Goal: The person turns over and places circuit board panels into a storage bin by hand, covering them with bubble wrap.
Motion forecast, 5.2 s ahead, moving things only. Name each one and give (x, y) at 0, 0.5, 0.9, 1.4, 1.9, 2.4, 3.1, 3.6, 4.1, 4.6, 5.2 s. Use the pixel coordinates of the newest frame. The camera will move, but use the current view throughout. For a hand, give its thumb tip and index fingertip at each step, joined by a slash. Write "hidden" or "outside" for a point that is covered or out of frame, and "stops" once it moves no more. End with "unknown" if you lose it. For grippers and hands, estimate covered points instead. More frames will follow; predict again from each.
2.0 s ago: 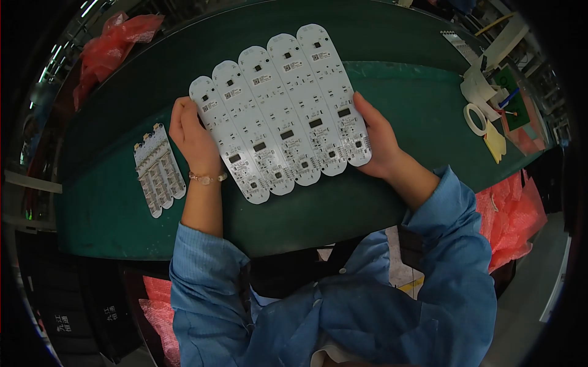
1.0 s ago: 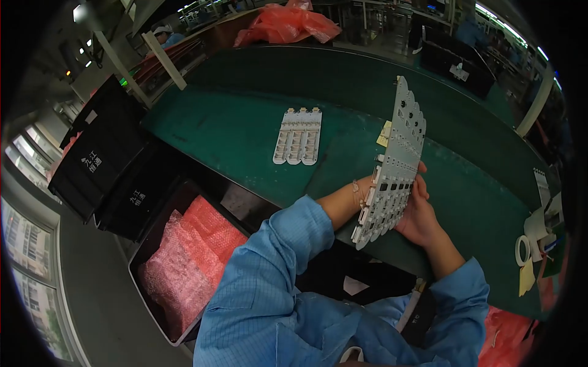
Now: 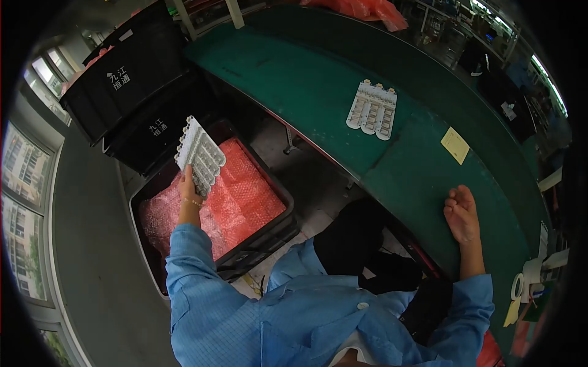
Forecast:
white five-strip circuit board panel: (200, 156) (224, 163) (237, 162) stops
left hand: (189, 164)/(194, 165) (220, 179)/(213, 171) (228, 138)/(226, 128) (478, 193)/(487, 191) (481, 195)/(488, 190) (481, 198)/(486, 192) stops
right hand: (455, 207)/(458, 186) (468, 197)/(474, 182) (465, 198)/(471, 185) (485, 193)/(487, 186) (491, 198)/(492, 191) (489, 201)/(492, 193) stops

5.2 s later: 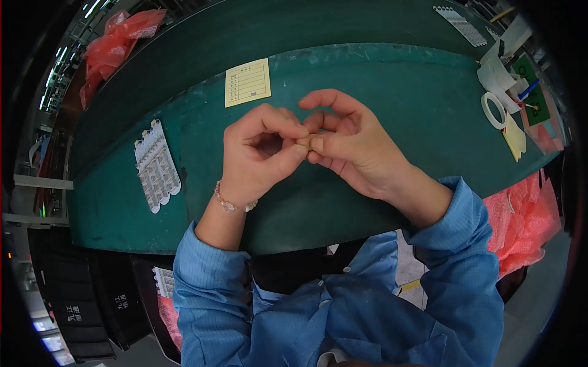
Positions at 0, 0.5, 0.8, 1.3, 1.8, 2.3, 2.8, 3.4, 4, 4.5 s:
left hand: (305, 148)/(298, 136) (299, 139)/(293, 128) (290, 127)/(282, 123) (286, 120)/(282, 114) (290, 128)/(284, 119) (291, 128)/(285, 120) (290, 123)/(289, 116) (288, 124)/(288, 117) (296, 128)/(298, 111) (305, 130)/(310, 118)
right hand: (317, 141)/(305, 105) (312, 137)/(303, 101) (316, 136)/(308, 106) (315, 139)/(305, 104) (314, 138)/(305, 108) (313, 138)/(307, 113) (315, 137)/(307, 108) (310, 137)/(305, 114) (318, 134)/(311, 111) (315, 127)/(314, 109)

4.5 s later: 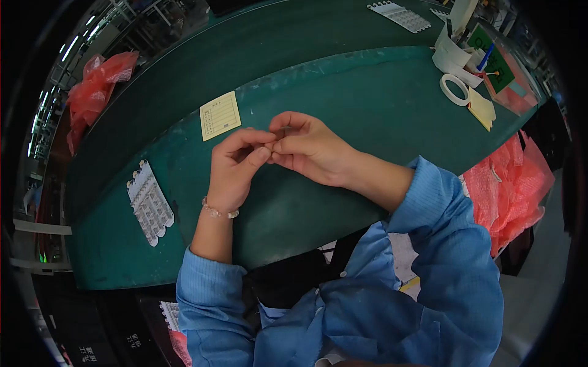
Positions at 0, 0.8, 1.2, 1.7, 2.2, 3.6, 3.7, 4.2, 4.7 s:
left hand: (268, 149)/(272, 138) (268, 152)/(271, 140) (262, 153)/(267, 140) (258, 161)/(262, 146) (264, 161)/(264, 146) (294, 161)/(296, 159) (296, 162)/(298, 161) (301, 169)/(303, 167) (301, 169)/(303, 165)
right hand: (276, 145)/(273, 130) (277, 147)/(274, 131) (276, 146)/(270, 128) (277, 149)/(267, 133) (275, 152)/(266, 131) (305, 88)/(309, 76) (305, 79)/(309, 70) (362, 38)/(359, 33) (375, 23)/(376, 20)

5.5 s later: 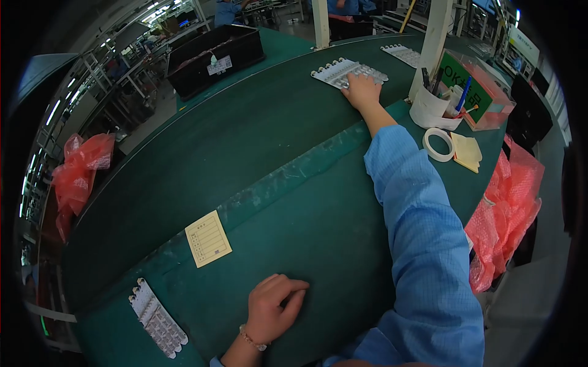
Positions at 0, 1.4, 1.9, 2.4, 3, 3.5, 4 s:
white five-strip circuit board panel: (349, 74) (216, 288) (231, 300) (233, 298) (235, 295) (197, 282) (218, 263)
left hand: (299, 291)/(302, 288) (171, 283)/(185, 259) (187, 274)/(173, 265) (202, 277)/(187, 254) (195, 274)/(179, 256) (230, 311)/(215, 265) (166, 293)/(221, 263)
right hand: (345, 91)/(351, 78) (266, 242)/(240, 246) (278, 276)/(249, 268) (278, 269)/(251, 269) (280, 269)/(253, 263) (268, 328)/(233, 295) (301, 209)/(264, 209)

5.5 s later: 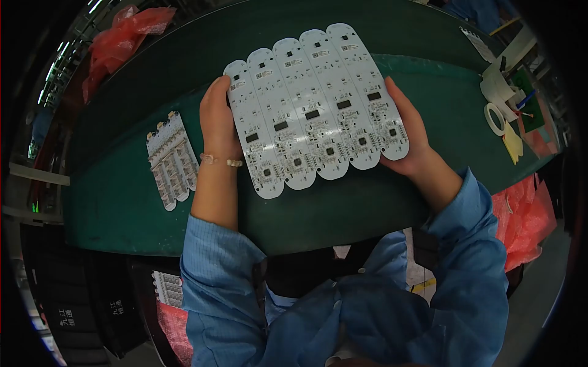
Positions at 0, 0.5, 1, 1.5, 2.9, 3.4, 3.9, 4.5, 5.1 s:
white five-strip circuit board panel: (311, 108) (299, 107) (301, 94) (299, 91) (298, 100) (249, 160) (153, 324) (211, 296) (208, 308)
left hand: (226, 77)/(240, 76) (216, 77)/(231, 79) (202, 82)/(216, 94) (195, 90)/(211, 101) (241, 107)/(277, 93) (257, 135)/(327, 115) (165, 318)/(167, 306) (220, 307)/(219, 308) (181, 282)/(178, 279)

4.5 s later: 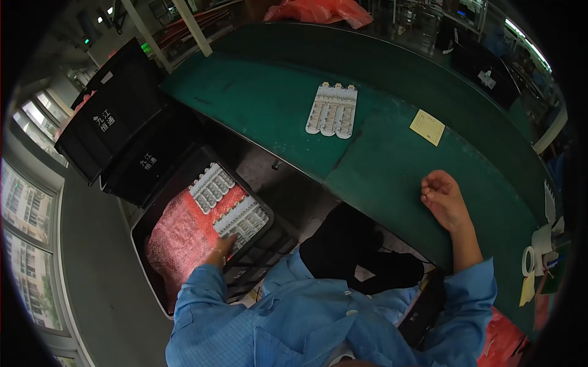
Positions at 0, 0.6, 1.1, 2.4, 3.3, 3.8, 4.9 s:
white five-strip circuit board panel: (241, 221) (255, 214) stops
left hand: (236, 235)/(231, 237) (260, 181)/(261, 176) (472, 183)/(485, 177) (547, 262)/(537, 265) (503, 290)/(495, 275) (514, 269)/(507, 248) (476, 156)/(467, 159)
right hand: (429, 196)/(430, 177) (430, 195)/(430, 179) (469, 172)/(473, 161) (463, 168)/(465, 160) (462, 170)/(464, 161) (463, 170)/(465, 161) (468, 171)/(472, 165)

